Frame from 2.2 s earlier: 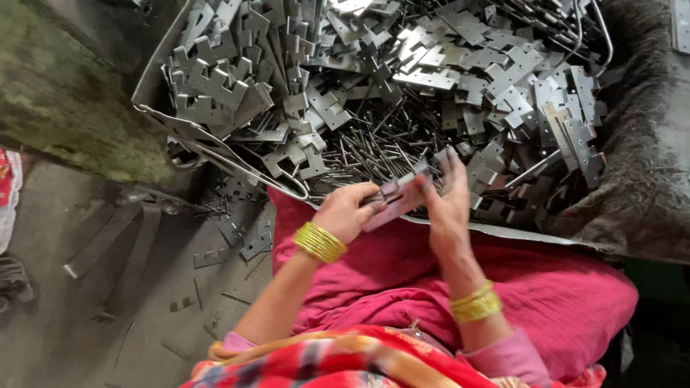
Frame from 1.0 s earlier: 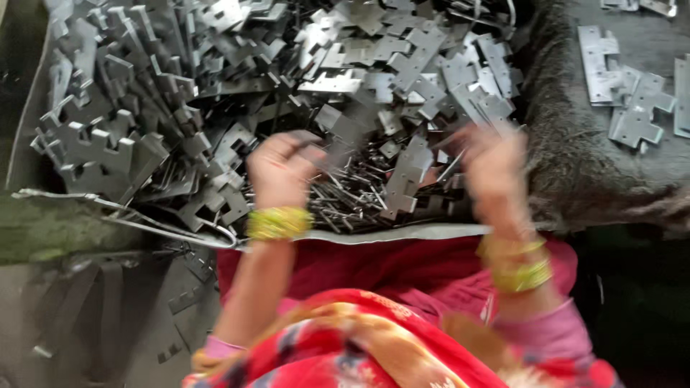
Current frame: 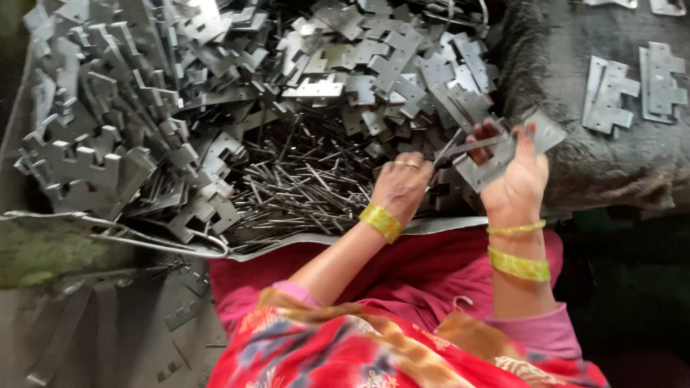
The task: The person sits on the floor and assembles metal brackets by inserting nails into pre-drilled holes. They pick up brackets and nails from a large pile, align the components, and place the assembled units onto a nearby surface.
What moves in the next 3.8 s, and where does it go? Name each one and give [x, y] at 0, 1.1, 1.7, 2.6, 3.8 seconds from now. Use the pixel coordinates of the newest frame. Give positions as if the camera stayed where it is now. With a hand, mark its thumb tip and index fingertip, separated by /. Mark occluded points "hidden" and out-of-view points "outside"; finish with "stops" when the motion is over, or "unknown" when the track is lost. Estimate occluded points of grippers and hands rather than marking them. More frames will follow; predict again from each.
notched steel hinge leaf: [510, 152] [400, 207] [330, 246] [579, 69] [579, 69]
notched steel hinge leaf: hidden [406, 204] [330, 246] [579, 69] [579, 69]
left hand: [419, 180]/[426, 165] [401, 178]/[401, 164] [330, 248]/[336, 236] [216, 179]/[210, 180] [388, 192]/[378, 186]
right hand: [531, 127]/[515, 130] [421, 179]/[400, 177] [359, 234]/[353, 215] [561, 62]/[612, 46] [546, 115]/[540, 119]

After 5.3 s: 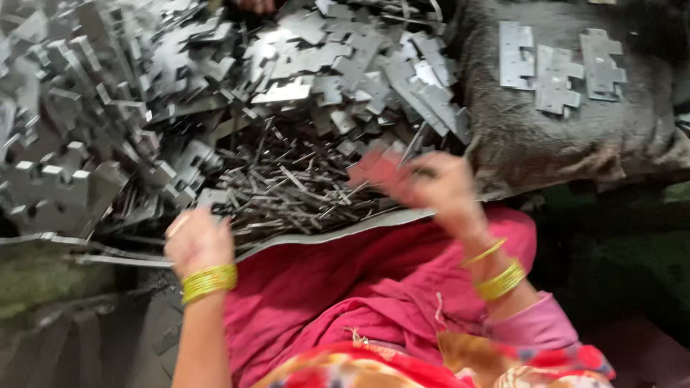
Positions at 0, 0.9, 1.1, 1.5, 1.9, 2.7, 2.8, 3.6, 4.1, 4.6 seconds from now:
notched steel hinge leaf: [385, 176] [538, 49] [538, 49] [538, 49] [538, 49] [538, 49] [538, 49] hidden hidden hidden
notched steel hinge leaf: [385, 176] [538, 49] [538, 49] [538, 49] [538, 49] [538, 49] [538, 49] hidden hidden hidden
notched steel hinge leaf: [212, 200] [352, 216] [345, 181] [381, 190] [480, 142] [361, 221] [374, 221] [292, 231] [380, 187] [506, 73]
notched steel hinge leaf: hidden hidden hidden hidden hidden [268, 223] [262, 208] [288, 233] [379, 187] [506, 73]
long steel nail: hidden hidden hidden hidden [464, 147] [366, 217] [378, 216] [298, 214] hidden hidden
left hand: [234, 221]/[213, 219] [326, 212]/[329, 205] [248, 230]/[248, 223] [289, 214]/[289, 211] [345, 175]/[346, 176] [268, 197]/[283, 190] [261, 210]/[283, 200] [306, 239]/[308, 235] [206, 149]/[209, 154] [189, 134]/[190, 124]
right hand: [409, 184]/[405, 176] [360, 194]/[343, 193] [349, 176]/[343, 175] [376, 187]/[380, 192] [480, 124]/[465, 119] [374, 195]/[362, 193] [381, 200]/[376, 194] [309, 202]/[311, 185] [397, 197]/[397, 187] [491, 78]/[532, 61]

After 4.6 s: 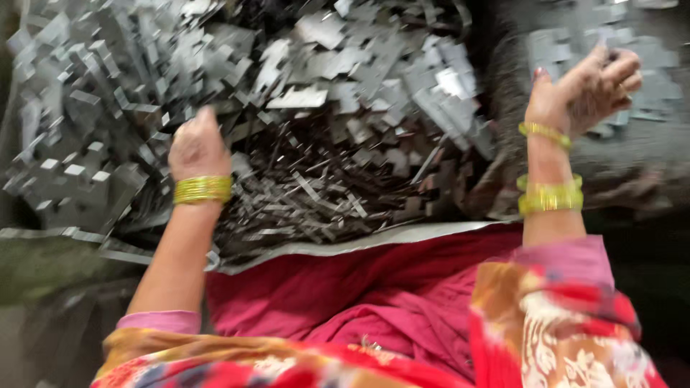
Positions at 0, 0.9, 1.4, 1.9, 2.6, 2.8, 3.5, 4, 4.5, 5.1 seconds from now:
notched steel hinge leaf: hidden [304, 184] [572, 205] [429, 218] [364, 231] [349, 235] [417, 223] [545, 81] stops
notched steel hinge leaf: hidden hidden [473, 105] [317, 193] [360, 238] [349, 235] [417, 223] [547, 81] stops
notched steel hinge leaf: hidden hidden hidden hidden hidden hidden hidden [218, 220] [340, 173] [568, 205]
long steel nail: hidden hidden [545, 205] [417, 224] [353, 225] [339, 228] hidden hidden hidden hidden
left hand: [209, 131]/[210, 121] [255, 206]/[256, 195] [444, 116]/[477, 91] [313, 195]/[306, 188] [345, 238]/[333, 218] [349, 256]/[348, 240] [220, 185]/[224, 195] [228, 219]/[220, 205] [290, 247]/[282, 234] [431, 180]/[416, 172]
right hand: [539, 73]/[593, 54] [318, 184]/[321, 184] [587, 180]/[569, 177] [426, 203]/[419, 193] [369, 211]/[364, 205] [353, 220]/[349, 211] [428, 224]/[431, 217] [532, 86]/[580, 74] [356, 176]/[354, 180] [525, 183]/[528, 179]

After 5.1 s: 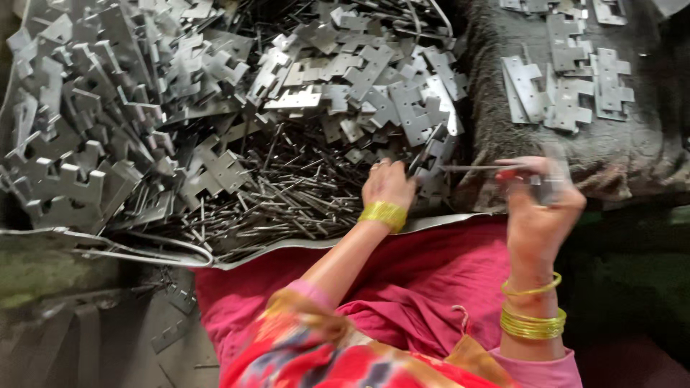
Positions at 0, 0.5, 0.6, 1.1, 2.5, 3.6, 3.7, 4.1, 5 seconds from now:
notched steel hinge leaf: [550, 176] [422, 214] [404, 214] [369, 225] [522, 83] stops
notched steel hinge leaf: hidden [310, 178] [302, 184] [368, 227] [525, 81] stops
notched steel hinge leaf: hidden hidden hidden hidden [226, 170] [283, 241] [316, 175] [322, 173] [511, 159]
long steel nail: [480, 168] [409, 219] [395, 220] hidden hidden hidden hidden hidden hidden
left hand: [419, 178]/[404, 171] [292, 188]/[287, 187] [286, 191]/[280, 185] [375, 191]/[377, 175] [230, 199]/[203, 165] [266, 227]/[265, 243] [247, 218]/[234, 209] [277, 221]/[274, 214] [376, 131]/[376, 131]
right hand: [507, 170]/[510, 167] [426, 191]/[415, 190] [402, 197]/[393, 190] [393, 185]/[361, 186] [524, 91]/[557, 80] [301, 225]/[284, 196] [325, 183]/[321, 172] [328, 179]/[325, 171] [500, 147]/[494, 146]

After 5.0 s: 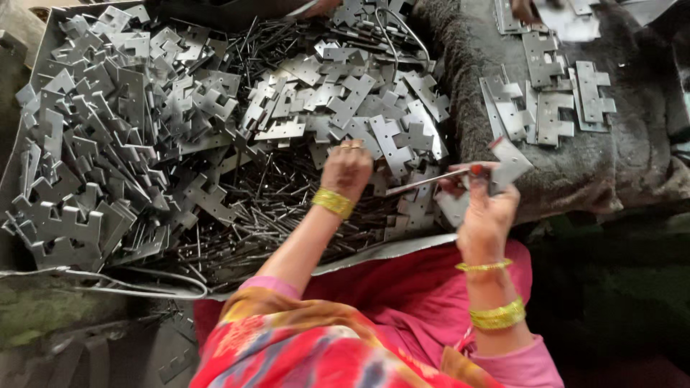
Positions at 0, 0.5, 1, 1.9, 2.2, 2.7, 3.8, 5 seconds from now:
notched steel hinge leaf: [485, 181] [347, 230] [358, 230] [307, 243] [282, 241] [363, 228] [679, 39] hidden
notched steel hinge leaf: hidden [258, 226] [274, 227] [305, 249] [282, 241] [363, 228] [679, 39] hidden
long steel nail: [428, 181] [335, 238] [350, 238] hidden hidden hidden hidden hidden
left hand: [361, 155]/[361, 155] [236, 228]/[234, 225] [273, 227]/[247, 222] [286, 241]/[264, 225] [274, 270]/[278, 262] [228, 200]/[210, 195] [212, 239]/[224, 199] [255, 204]/[248, 205]
right hand: [473, 170]/[470, 168] [343, 218]/[335, 216] [350, 222]/[346, 219] [312, 234]/[305, 227] [285, 244]/[290, 203] [370, 232]/[372, 223] [632, 66]/[670, 49] [351, 185]/[322, 193]

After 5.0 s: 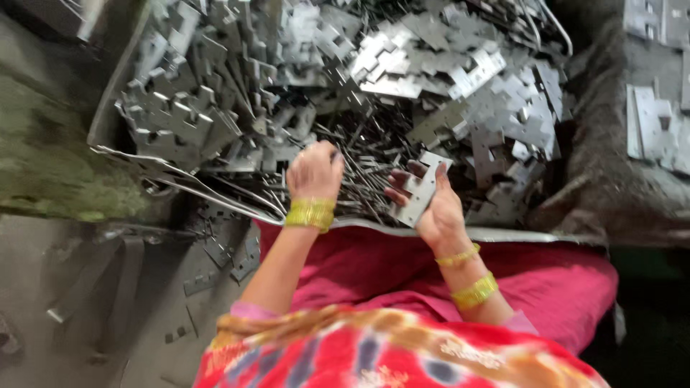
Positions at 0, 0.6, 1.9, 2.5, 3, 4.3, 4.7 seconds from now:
notched steel hinge leaf: [422, 189] [449, 203] [427, 202] [377, 220] [495, 192] hidden hidden
notched steel hinge leaf: hidden hidden [419, 213] [377, 220] [495, 192] hidden hidden
notched steel hinge leaf: hidden hidden hidden hidden [306, 145] [435, 164] [405, 157]
left hand: [341, 159]/[334, 159] [468, 152]/[451, 143] [416, 184]/[404, 163] [343, 185]/[347, 179] [305, 148]/[301, 144] [332, 219]/[335, 209] [328, 219]/[334, 212]
right hand: [448, 166]/[415, 167] [480, 178]/[451, 170] [431, 191]/[426, 184] [390, 225]/[387, 213] [503, 206]/[509, 197] [422, 174]/[424, 174] [398, 155]/[400, 155]

